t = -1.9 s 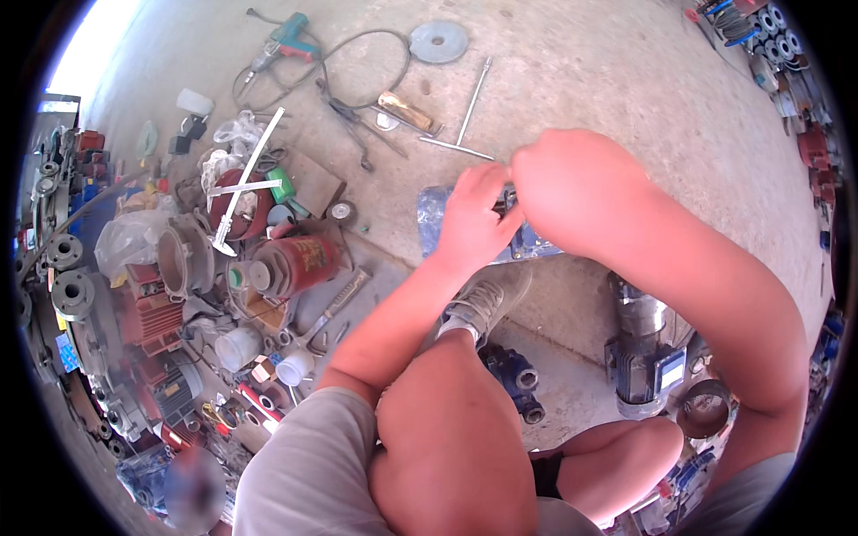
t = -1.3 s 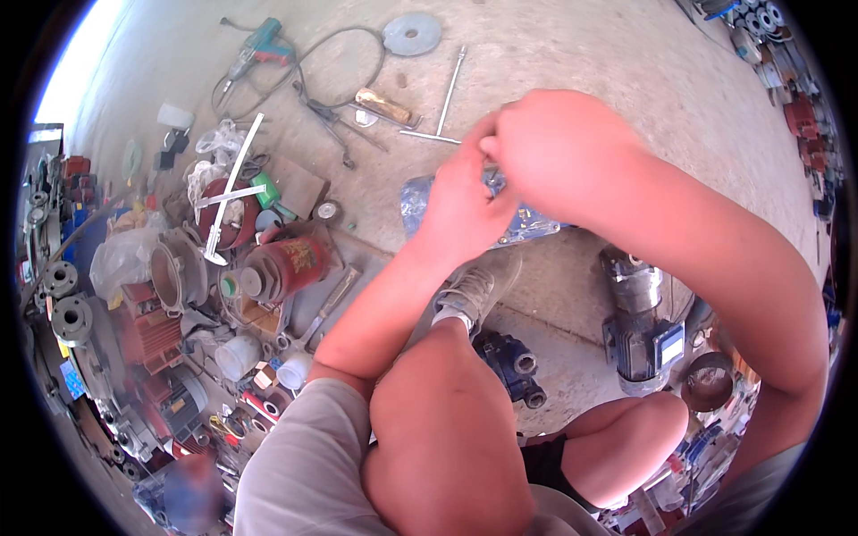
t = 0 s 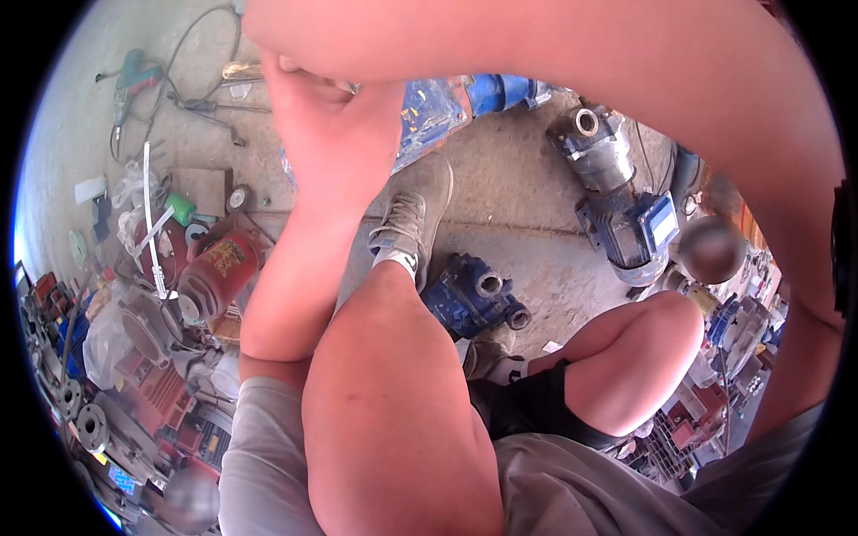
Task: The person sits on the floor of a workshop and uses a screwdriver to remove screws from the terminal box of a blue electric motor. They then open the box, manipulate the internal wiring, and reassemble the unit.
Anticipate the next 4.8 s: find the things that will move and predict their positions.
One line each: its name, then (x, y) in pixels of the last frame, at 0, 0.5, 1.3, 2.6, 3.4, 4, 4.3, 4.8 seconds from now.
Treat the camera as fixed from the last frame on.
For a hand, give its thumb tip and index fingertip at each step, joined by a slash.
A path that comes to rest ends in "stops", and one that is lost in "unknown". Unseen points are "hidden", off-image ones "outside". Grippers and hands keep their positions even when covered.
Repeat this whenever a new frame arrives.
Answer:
screwdriver with dark green and yellow handle: hidden hidden hidden (258, 29) (357, 56) (347, 74) (317, 63) (349, 76)
left hand: (368, 58)/(363, 29) (365, 67)/(361, 5) (348, 85)/(314, 52) (354, 76)/(287, 46) (301, 6)/(282, 61) (264, 1)/(285, 79) outside/(254, 48) (281, 4)/(261, 77)
right hand: (322, 53)/(336, 32) (343, 73)/(355, 46) (335, 102)/(342, 85) (239, 72)/(261, 84) (685, 221)/(663, 212) (691, 226)/(673, 215) (688, 222)/(671, 213) (672, 217)/(659, 204)

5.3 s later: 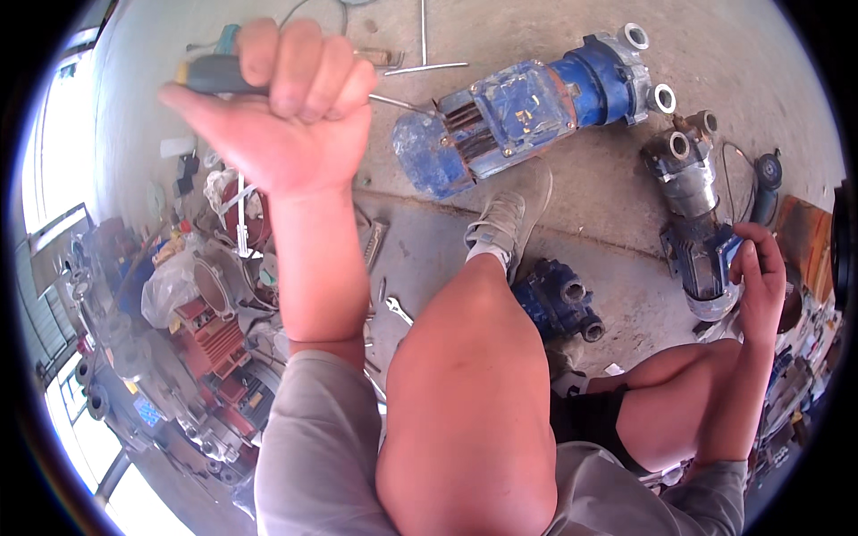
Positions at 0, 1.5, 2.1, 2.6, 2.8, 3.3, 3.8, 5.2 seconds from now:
screwdriver with dark green and yellow handle: (261, 78) (756, 209) (752, 217) (743, 216) (702, 309) outside hidden hidden
left hand: (172, 73)/(278, 76) (556, 99)/(539, 66) (548, 112)/(537, 89) (546, 81)/(527, 33) (544, 65)/(517, 13) (86, 260)/(89, 218) unknown
right hand: (747, 242)/(737, 229) (751, 237)/(741, 234) (747, 244)/(736, 242) (733, 243)/(730, 246) (698, 344)/(686, 350) outside outside (726, 498)/(719, 491)

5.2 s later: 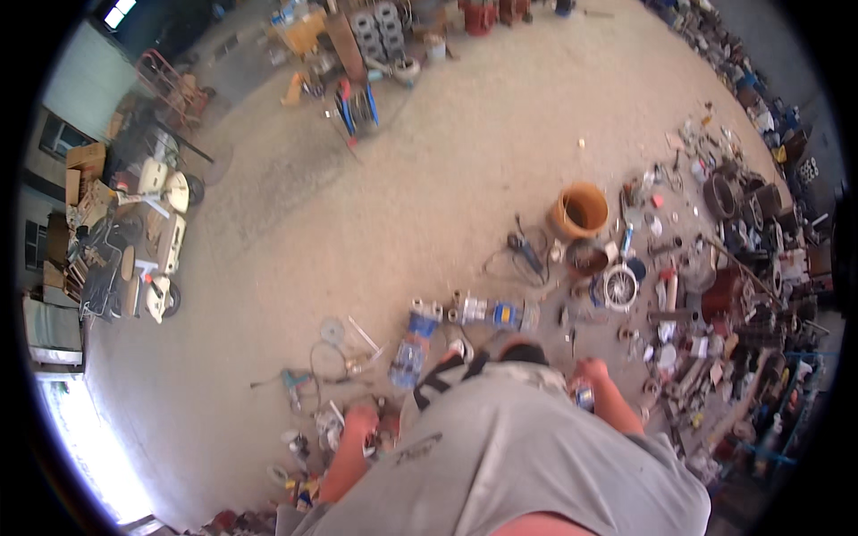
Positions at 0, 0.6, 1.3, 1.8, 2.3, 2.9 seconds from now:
blue and red extension cable reel: (355, 110) (355, 110) (355, 110) (355, 110) (350, 108) (351, 90)
left hand: (373, 427)/(372, 424) (339, 369)/(347, 375) (322, 189)/(320, 193) (326, 128)/(325, 130) (336, 104)/(340, 105) (339, 87)/(337, 87)
right hand: (571, 366)/(571, 366) (541, 326)/(537, 335) (473, 84)/(474, 90) (518, 182)/(514, 189) (415, 121)/(415, 133) (406, 147)/(398, 157)

